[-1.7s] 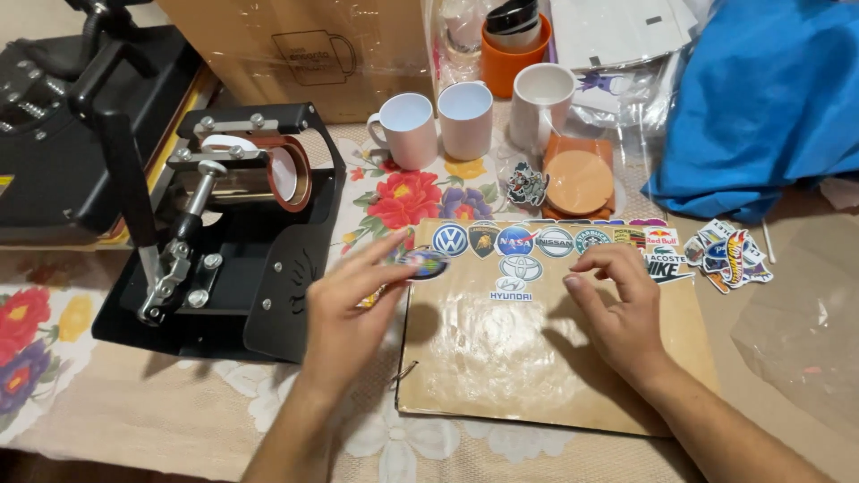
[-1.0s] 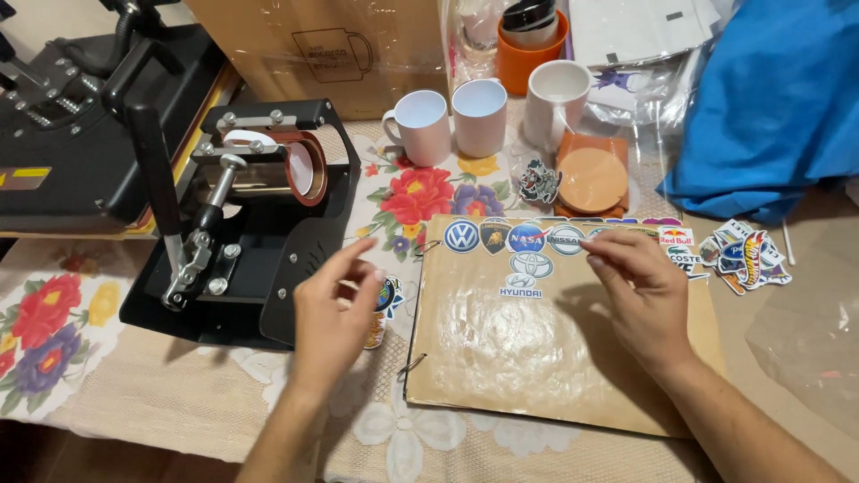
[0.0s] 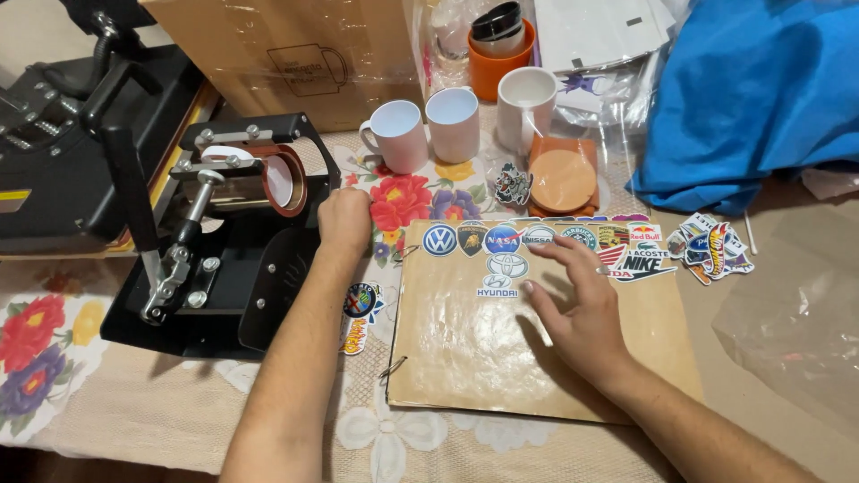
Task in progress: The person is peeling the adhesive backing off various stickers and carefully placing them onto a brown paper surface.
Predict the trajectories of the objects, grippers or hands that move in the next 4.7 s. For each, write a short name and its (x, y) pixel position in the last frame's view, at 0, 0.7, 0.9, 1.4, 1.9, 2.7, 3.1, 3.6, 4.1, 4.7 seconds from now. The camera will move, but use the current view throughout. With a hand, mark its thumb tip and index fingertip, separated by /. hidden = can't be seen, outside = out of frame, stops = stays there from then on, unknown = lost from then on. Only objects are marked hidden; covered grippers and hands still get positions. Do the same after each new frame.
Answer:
Hyundai logo sticker: (497, 286) (497, 286) (497, 286) (477, 280) (479, 284) (532, 304) (523, 304) (526, 316) (517, 315) (519, 316)
left hand: (368, 201)/(363, 209) (370, 189)/(367, 193) (366, 191)/(366, 192) (373, 186)/(365, 186) (372, 180)/(355, 171) (523, 312)/(536, 301) (514, 312)/(527, 308) (523, 325)/(531, 321) (505, 313)/(516, 322) (512, 315)/(522, 322)
right hand: (527, 285)/(534, 249) (499, 290)/(493, 272) (498, 286)/(493, 269) (497, 284)/(490, 267) (496, 275)/(491, 275) (530, 327)/(541, 309) (528, 317)/(526, 308) (528, 322)/(536, 323) (540, 322)/(545, 323) (535, 324)/(525, 318)

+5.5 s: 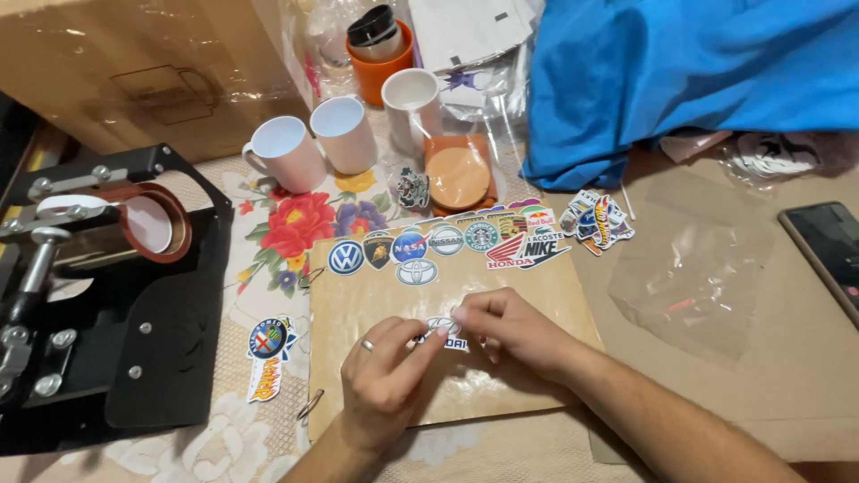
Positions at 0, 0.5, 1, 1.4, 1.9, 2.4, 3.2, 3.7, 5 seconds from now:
Hyundai logo sticker: (443, 334) (595, 206) (596, 216) stops
oval Toyota logo sticker: (417, 271) (417, 271) (417, 271) (417, 271) (417, 271) (417, 271) (417, 271) (410, 272) (424, 328)
left hand: (431, 345)/(440, 328) (442, 345)/(444, 330) (449, 338)/(441, 327) (403, 325)/(412, 314) (269, 215)/(267, 202) (274, 204)/(274, 201) (311, 203)/(292, 217) (408, 330)/(379, 238) (421, 334)/(433, 311)
right hand: (454, 315)/(471, 341) (595, 215)/(624, 213) (456, 305)/(424, 293) (463, 310)/(431, 286) (462, 317)/(455, 288) (488, 271)/(483, 262) (419, 285)/(412, 254) (421, 286)/(421, 263) (437, 328)/(427, 330)

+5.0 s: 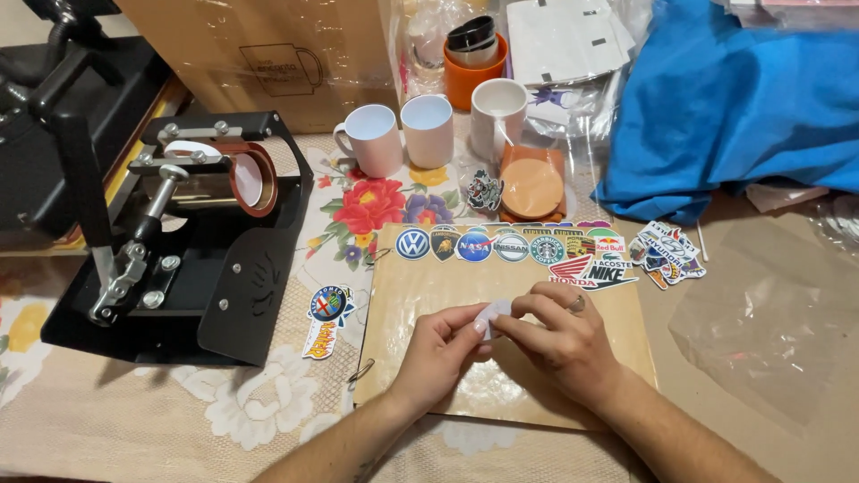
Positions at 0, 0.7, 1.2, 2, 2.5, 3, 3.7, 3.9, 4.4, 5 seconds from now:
oval Toyota logo sticker: (491, 318) (494, 323) (498, 317) (498, 320) (504, 319) (492, 326) (497, 325) (503, 331) (511, 320) (509, 314)
left hand: (485, 323)/(498, 306) (487, 326)/(498, 306) (493, 326)/(507, 308) (491, 327)/(500, 305) (509, 345)/(503, 304) (492, 338)/(490, 295) (495, 332)/(490, 300) (485, 345)/(505, 333) (501, 331)/(503, 328) (489, 323)/(499, 325)
right hand: (510, 318)/(499, 319) (510, 318)/(507, 316) (492, 330)/(515, 316) (513, 313)/(514, 320) (517, 309)/(507, 321) (509, 318)/(510, 331) (564, 279)/(545, 295) (526, 304)/(524, 293) (527, 310)/(542, 287) (597, 274)/(568, 272)

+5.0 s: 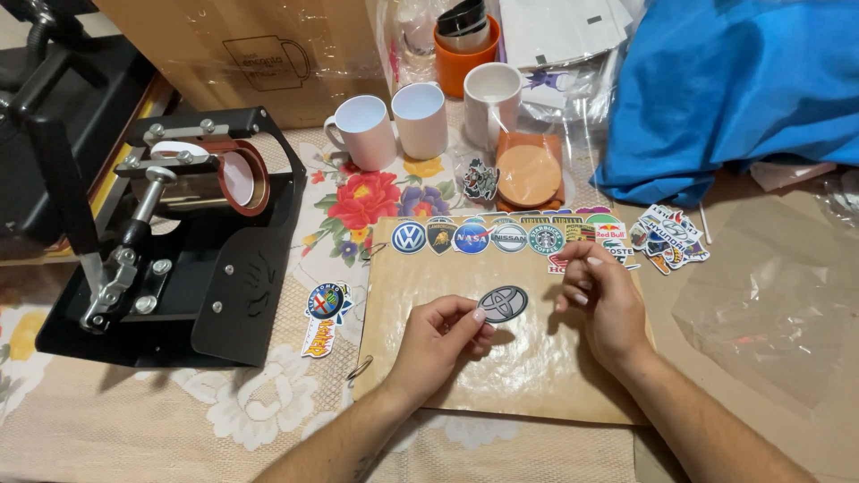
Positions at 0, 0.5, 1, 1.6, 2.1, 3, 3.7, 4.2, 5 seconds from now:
oval Toyota logo sticker: (502, 305) (664, 222) (669, 239) stops
red Honda wing sticker: (560, 264) (560, 264) (560, 264) (560, 264) (560, 264) (560, 264) (565, 253) (566, 253) (540, 266)
left hand: (482, 314)/(492, 316) (483, 318)/(489, 303) (490, 323)/(501, 322) (471, 311)/(477, 302) (330, 182)/(340, 169) (338, 175)/(338, 177) (388, 181)/(380, 198) (567, 321)/(547, 214) (499, 262)/(521, 258)
right hand: (591, 261)/(561, 260) (673, 222)/(685, 229) (678, 195)/(713, 158) (482, 385)/(473, 297) (500, 311)/(520, 315) (579, 248)/(590, 254) (578, 272)/(562, 236) (571, 265)/(568, 235) (569, 272)/(556, 282)

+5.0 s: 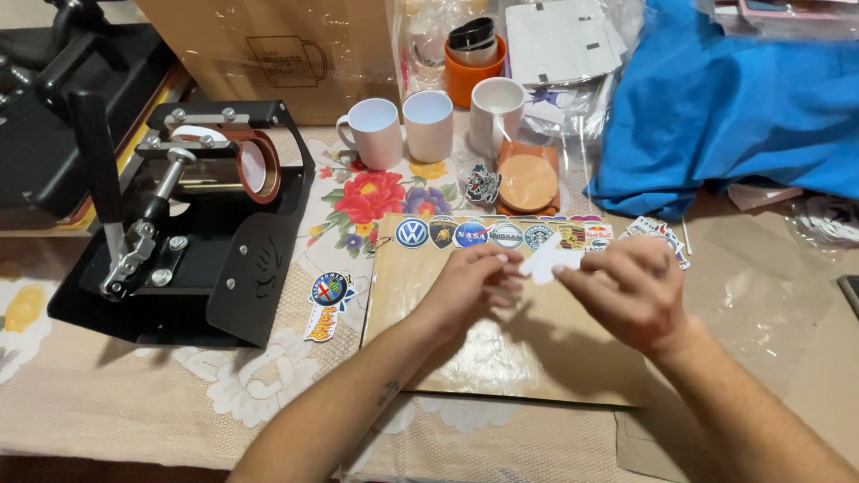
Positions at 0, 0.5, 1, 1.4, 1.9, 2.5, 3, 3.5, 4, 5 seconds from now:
red Honda wing sticker: (548, 262) (520, 301) (521, 315) (519, 328) (523, 324) (525, 307) (520, 316) (532, 314) (535, 314) (492, 296)
left hand: (505, 262)/(525, 260) (508, 313)/(517, 312) (512, 326)/(524, 332) (514, 327)/(521, 341) (513, 326)/(518, 340) (507, 327)/(520, 315) (506, 328)/(509, 339) (511, 325)/(521, 329) (504, 313)/(517, 298) (473, 299)/(476, 296)
right hand: (572, 271)/(561, 279) (528, 316)/(528, 310) (527, 321)/(518, 317) (531, 319)/(523, 315) (532, 306)/(526, 315) (520, 318)/(532, 311) (529, 319)/(528, 316) (564, 292)/(558, 295) (569, 305)/(552, 271) (547, 298)/(559, 261)

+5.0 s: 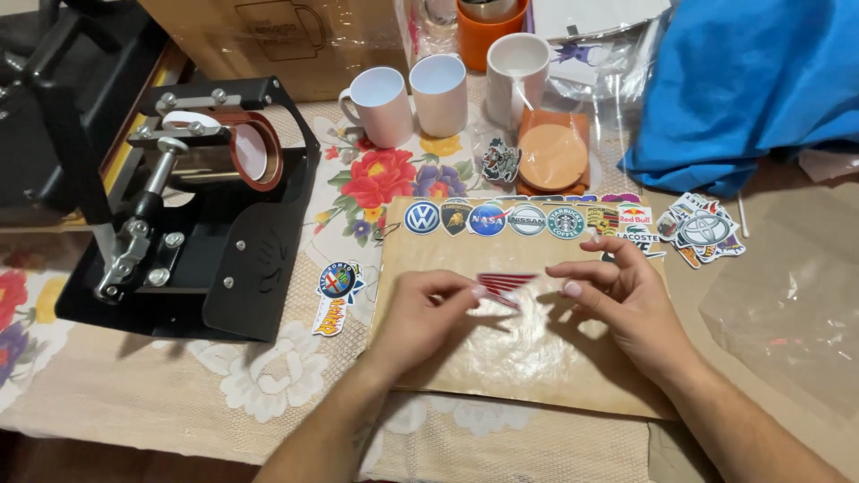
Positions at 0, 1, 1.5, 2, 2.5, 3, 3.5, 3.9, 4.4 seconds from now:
red Honda wing sticker: (502, 288) (338, 281) stops
round blue Volkswagen sticker: (421, 217) (421, 217) (421, 217) (421, 217) (430, 217) (421, 204) (502, 286) (531, 310) (522, 328)
left hand: (482, 291)/(485, 287) (531, 378)/(525, 343) (446, 284)/(464, 247) (336, 147)/(342, 156) (428, 227)/(420, 230) (419, 206)/(413, 209) (488, 287)/(496, 277) (519, 320)/(530, 299) (518, 322)/(531, 316)
right hand: (566, 289)/(581, 246) (524, 362)/(523, 367) (528, 355)/(494, 306) (524, 344)/(499, 324) (520, 339)/(503, 322) (523, 342)/(500, 307) (543, 313)/(544, 298) (535, 325)/(531, 309) (528, 324)/(541, 322)

